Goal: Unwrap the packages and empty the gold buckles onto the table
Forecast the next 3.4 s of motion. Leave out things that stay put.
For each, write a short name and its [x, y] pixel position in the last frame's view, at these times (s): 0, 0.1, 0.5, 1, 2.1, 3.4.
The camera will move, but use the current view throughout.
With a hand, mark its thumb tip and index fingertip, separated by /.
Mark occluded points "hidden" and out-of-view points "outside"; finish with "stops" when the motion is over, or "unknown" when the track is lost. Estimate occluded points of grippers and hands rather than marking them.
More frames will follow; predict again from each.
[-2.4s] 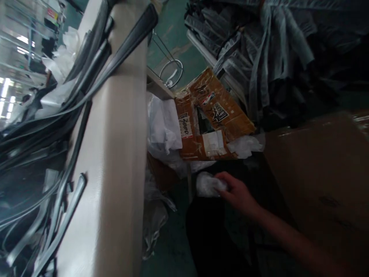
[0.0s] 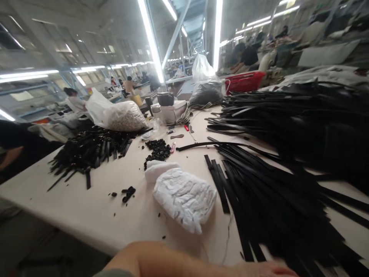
large bundle of white packets: [178, 194] [178, 194] [178, 194] [178, 194] [178, 194] [187, 167]
small bundle of white packets: [199, 206] [199, 206] [199, 206] [199, 206] [224, 160] [224, 164]
large white wrapping sheet: [159, 171] [159, 171] [159, 169] [172, 171] [167, 179] [152, 159]

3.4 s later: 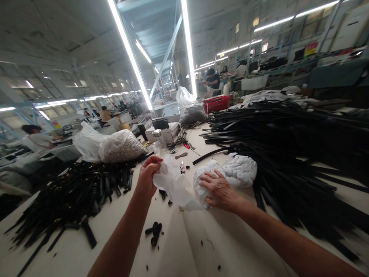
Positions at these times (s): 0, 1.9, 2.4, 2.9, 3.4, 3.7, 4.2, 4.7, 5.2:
large white wrapping sheet: [173, 183] hidden [197, 249] [195, 247] [199, 241] [199, 241] [198, 239] [202, 231] [202, 231]
white tissue wrapper: hidden [186, 200] [188, 193] [182, 183] [184, 174] [170, 165] [170, 165] [204, 217] hidden
left hand: [158, 165]/[158, 161] [179, 202]/[179, 196] [183, 180]/[182, 183] [168, 165]/[167, 168] [167, 165]/[166, 167] [162, 163]/[161, 165] [158, 162]/[156, 164] [177, 178]/[177, 181] [189, 179]/[188, 181]

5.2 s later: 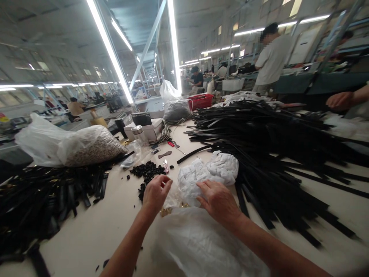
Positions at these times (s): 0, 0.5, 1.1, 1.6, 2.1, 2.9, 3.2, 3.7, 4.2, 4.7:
white tissue wrapper: hidden [180, 191] [175, 190] [172, 183] [172, 188] [172, 192] [166, 196] [163, 178] [167, 175] [162, 170]
left hand: [173, 182]/[172, 184] [177, 189]/[175, 180] [173, 186]/[169, 187] [166, 181]/[164, 180] [171, 179]/[169, 181] [176, 184]/[176, 173] [169, 175]/[171, 174] [159, 158]/[162, 160] [160, 154]/[163, 158] [150, 142]/[153, 143]
right hand: [199, 197]/[196, 187] [196, 193]/[195, 185] [177, 170]/[175, 162] [178, 178]/[174, 173] [173, 187]/[169, 181] [174, 186]/[171, 181] [175, 186]/[171, 182] [179, 193]/[171, 177] [181, 184]/[179, 168] [184, 181]/[181, 167]

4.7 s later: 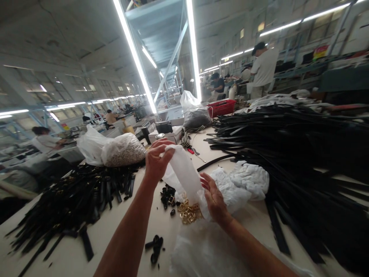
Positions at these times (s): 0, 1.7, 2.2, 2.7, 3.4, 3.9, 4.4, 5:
large white wrapping sheet: [210, 252] outside [193, 264] stops
white tissue wrapper: [184, 175] outside outside [221, 273] outside [213, 270] hidden hidden
white tissue wrapper: hidden hidden hidden hidden hidden [206, 191] [185, 160] [194, 188]
left hand: [175, 149]/[178, 150] outside/[210, 236] outside/[262, 273] outside [203, 239]/[206, 240] [216, 267]/[226, 263] [213, 246]/[211, 225] [187, 204]/[184, 194]
right hand: [205, 189]/[202, 175] outside/[252, 268] outside outside [222, 241]/[213, 239] [209, 196]/[206, 201] [194, 155]/[192, 159] unknown

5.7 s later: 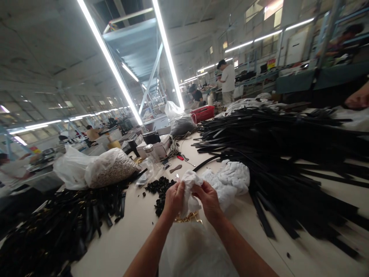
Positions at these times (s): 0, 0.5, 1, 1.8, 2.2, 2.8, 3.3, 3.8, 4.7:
white tissue wrapper: [191, 191] [197, 192] [195, 190] [185, 172] [182, 159] [185, 155] [181, 154] [165, 168] [156, 222]
left hand: [185, 181]/[187, 190] [191, 192]/[189, 183] [187, 172]/[187, 174] [176, 158]/[178, 159] [172, 150]/[174, 151] [175, 151]/[178, 150] [162, 151]/[161, 150] [138, 177]/[139, 170] [133, 251]/[125, 244]

